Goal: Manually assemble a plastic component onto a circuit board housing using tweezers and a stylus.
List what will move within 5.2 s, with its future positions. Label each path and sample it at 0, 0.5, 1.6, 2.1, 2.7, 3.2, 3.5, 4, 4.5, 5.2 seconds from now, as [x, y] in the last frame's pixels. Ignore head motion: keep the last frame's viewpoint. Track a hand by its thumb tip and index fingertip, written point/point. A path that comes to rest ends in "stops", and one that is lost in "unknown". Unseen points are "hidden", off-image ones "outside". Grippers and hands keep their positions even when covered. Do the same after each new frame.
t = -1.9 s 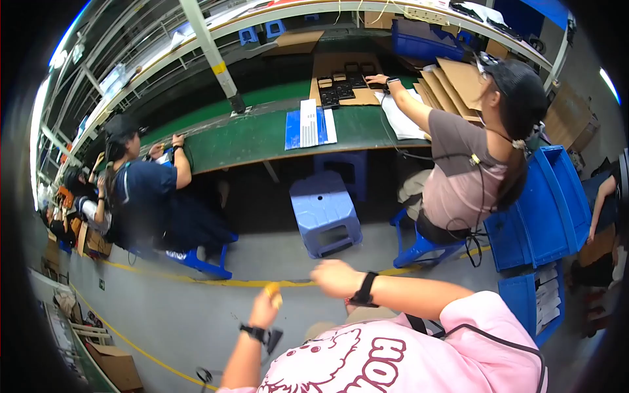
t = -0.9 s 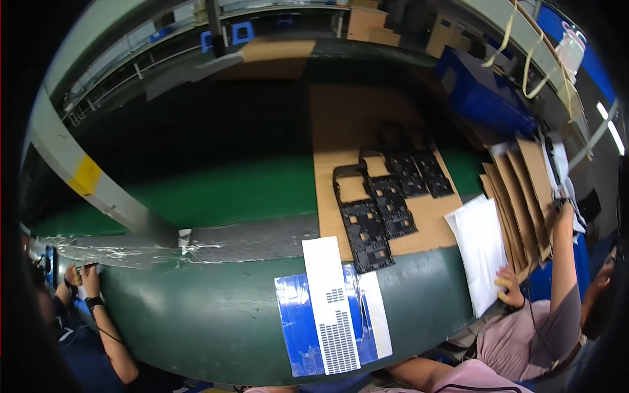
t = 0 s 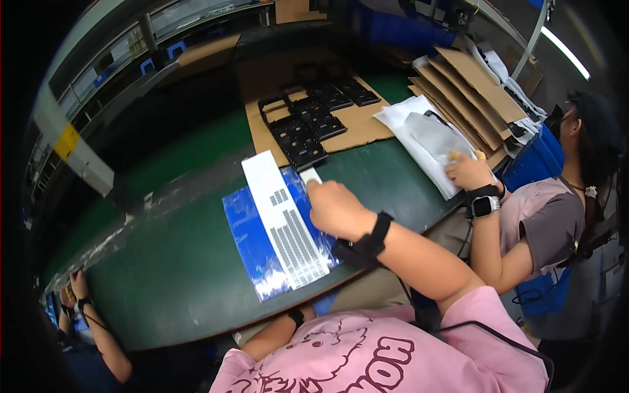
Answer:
metal tweezers: hidden [316, 181] [369, 212] [352, 196] [327, 188] [328, 189] [315, 194] [286, 205] [280, 204] [294, 203]
black plastic housing: [292, 134] [292, 134] [258, 134] [235, 195] [227, 206] [235, 201] [240, 206] [249, 203] [244, 203] [253, 204]
left hand: [303, 325]/[299, 317] [305, 311]/[302, 301] [244, 131]/[242, 134] [201, 200]/[226, 193] [202, 220]/[218, 211] [211, 216]/[227, 207] [216, 218]/[232, 208] [221, 213]/[240, 203] [216, 211]/[233, 201] [254, 243]/[235, 207]
right hand: [322, 205]/[318, 195] [338, 209]/[341, 200] [357, 215]/[352, 214] [335, 199]/[328, 196] [314, 192]/[318, 189] [315, 192]/[317, 189] unknown

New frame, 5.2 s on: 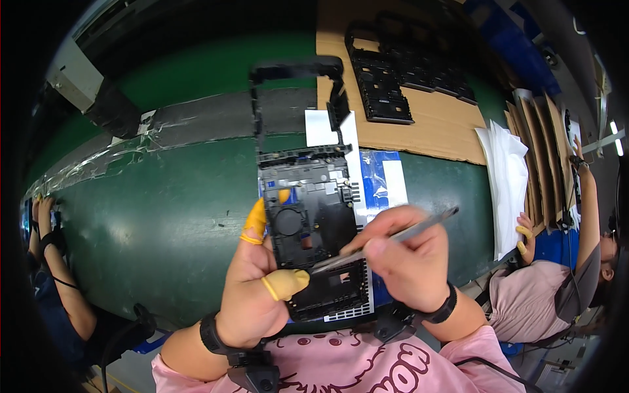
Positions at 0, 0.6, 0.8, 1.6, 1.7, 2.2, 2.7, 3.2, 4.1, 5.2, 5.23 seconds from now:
metal tweezers: [387, 241] [409, 206] [410, 206] [379, 226] [379, 227] [377, 227] [376, 228] [381, 227] [480, 234] [409, 209] [408, 209]
black plastic housing: [309, 195] [271, 177] [289, 177] [299, 196] [299, 196] [293, 194] [289, 194] [293, 196] [170, 66] stops
black plastic housing: [378, 78] [378, 78] [378, 78] [378, 78] [378, 78] [378, 78] [378, 78] [378, 78] [389, 82] [313, 158] [312, 158]
left hand: [307, 279]/[282, 192] [217, 209]/[241, 182] [233, 204]/[254, 180] [259, 217]/[282, 193] [261, 218]/[284, 193] [261, 221]/[282, 193] [258, 220]/[280, 192] [262, 223]/[280, 193] [365, 75]/[337, 73] [255, 188]/[254, 159] [255, 189]/[254, 159]
right hand: [378, 236]/[376, 220] [394, 202]/[394, 196] [394, 202]/[394, 195] [359, 229]/[358, 208] [360, 230]/[359, 207] [356, 230]/[355, 210] [354, 232]/[354, 211] [363, 228]/[362, 209] [476, 228]/[466, 215] [389, 208]/[385, 200] [389, 208]/[385, 200]

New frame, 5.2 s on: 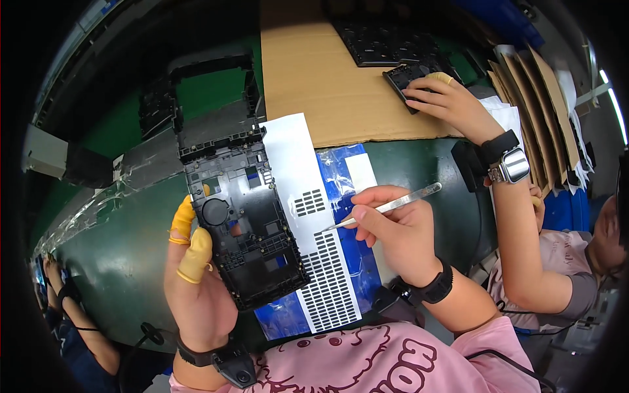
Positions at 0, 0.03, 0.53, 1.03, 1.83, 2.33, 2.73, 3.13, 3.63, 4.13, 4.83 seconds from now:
metal tweezers: [381, 208] [380, 208] [390, 211] [358, 252] [354, 252] [362, 251] [383, 210] [382, 211] [363, 239] [345, 234] [342, 233]
black plastic housing: [236, 192] [234, 192] [218, 198] [241, 207] [229, 209] [230, 211] [181, 196] [192, 198] [231, 218] [208, 225] [196, 223]
left hand: [197, 229]/[201, 193] [197, 229]/[201, 193] [199, 232]/[199, 196] [233, 248]/[238, 204] [232, 249]/[235, 206] [268, 295]/[228, 207] [145, 242]/[161, 198] [164, 228]/[176, 195] [218, 242]/[227, 208] [219, 250]/[235, 212] [214, 249]/[233, 210]
right hand: [358, 212]/[354, 202] [358, 211]/[354, 202] [368, 211]/[363, 201] [332, 261]/[325, 238] [328, 259]/[326, 237] [344, 251]/[337, 228] [361, 211]/[359, 200] [361, 212]/[357, 201] [340, 247]/[332, 216] [321, 238]/[314, 215] [317, 239]/[310, 215]

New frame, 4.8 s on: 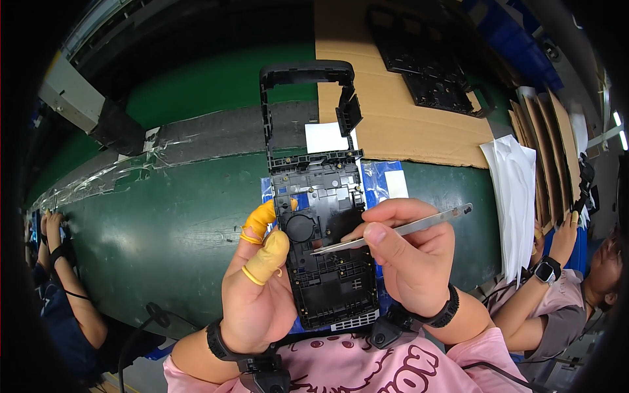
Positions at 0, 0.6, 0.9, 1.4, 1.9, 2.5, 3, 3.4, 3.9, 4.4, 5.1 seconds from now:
metal tweezers: [393, 232] [474, 228] [492, 240] [494, 254] [447, 246] [421, 221] [420, 222] [417, 258] [399, 252] [400, 251] [416, 231]
black plastic housing: [318, 196] [295, 133] [209, 78] stops
black plastic housing: [444, 95] [444, 95] [444, 95] [435, 81] [287, 156] [244, 175] [279, 182] [326, 198] [324, 199] [321, 200] [243, 173]
left hand: [276, 232]/[290, 200] [258, 137]/[267, 120] [285, 29]/[251, 16] [382, 41]/[378, 42] [208, 222]/[227, 186] [234, 257]/[220, 187] [205, 214]/[240, 192] [295, 233]/[307, 207] [292, 230]/[313, 210] [294, 235]/[314, 212] [180, 227]/[204, 188]
right hand: [371, 234]/[367, 213] [473, 219]/[467, 206] [492, 231]/[488, 221] [491, 250]/[486, 239] [427, 247]/[423, 236] [401, 219]/[398, 211] [400, 220]/[397, 212] [394, 265]/[392, 237] [379, 253]/[374, 232] [375, 253]/[369, 234] [395, 229]/[393, 217]

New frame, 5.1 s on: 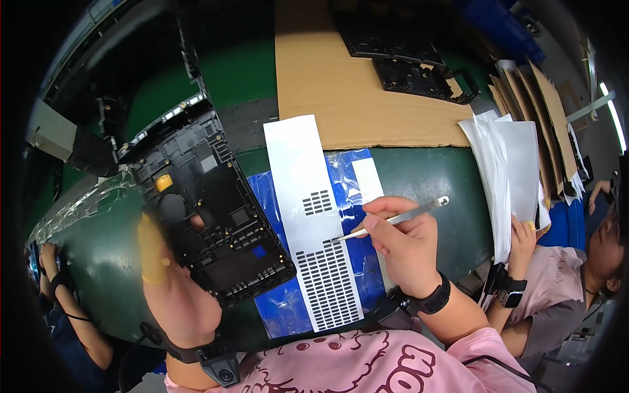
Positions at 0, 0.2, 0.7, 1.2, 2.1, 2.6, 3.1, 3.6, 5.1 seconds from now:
metal tweezers: [391, 221] [389, 223] [386, 221] [403, 232] [354, 230] [355, 229] [371, 222] [468, 228] [396, 197]
black plastic housing: [195, 182] [207, 176] [238, 188] [242, 205] [245, 207] [240, 205] [252, 211] [142, 103] [142, 103]
black plastic housing: hidden hidden [348, 88] [348, 88] [348, 88] [348, 88] [348, 88] [348, 88] [252, 189]
left hand: [142, 241]/[164, 201] [162, 223]/[188, 190] [199, 218]/[219, 194] [224, 226]/[241, 205] [240, 239]/[263, 212] [236, 239]/[262, 209] [258, 250]/[264, 211] [213, 47]/[185, 49] [208, 213]/[218, 184]
right hand: [368, 222]/[365, 209] [369, 223]/[366, 211] [369, 219]/[366, 208] [394, 230]/[390, 211] [335, 230]/[333, 210] [337, 231]/[331, 208] [361, 221]/[356, 197] [466, 220]/[462, 204] [382, 196]/[377, 180]

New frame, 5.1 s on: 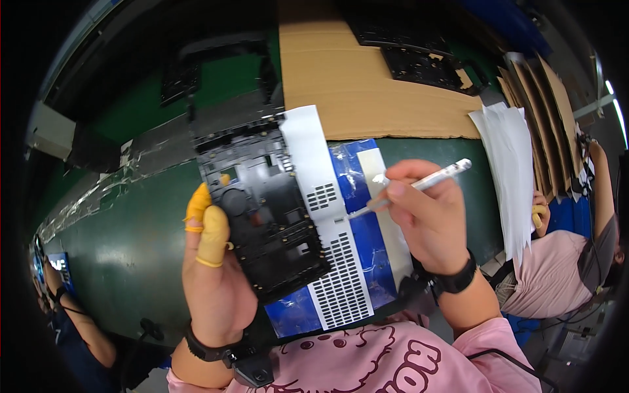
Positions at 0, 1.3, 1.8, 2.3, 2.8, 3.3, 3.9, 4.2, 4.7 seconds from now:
metal tweezers: [409, 190] [367, 235] [392, 176] [403, 179] [356, 216] [355, 211] [353, 200] [470, 187] [479, 214]
black plastic housing: [255, 182] [264, 188] [214, 167] [235, 184] [250, 196] [241, 184] [238, 188] [248, 152] [328, 4]
left hand: [208, 208]/[219, 177] [281, 279]/[238, 184] [157, 211]/[176, 176] [208, 210]/[215, 174] [229, 218]/[238, 184] [230, 220]/[240, 184] [231, 215]/[237, 181] [237, 178]/[236, 145] [356, 48]/[337, 45]
right hand: [393, 188]/[389, 172] [339, 237]/[331, 216] [366, 180]/[362, 167] [387, 176]/[382, 158] [328, 221]/[320, 191] [328, 213]/[321, 184] [332, 202]/[323, 179] [475, 172]/[464, 151] [468, 211]/[461, 191]

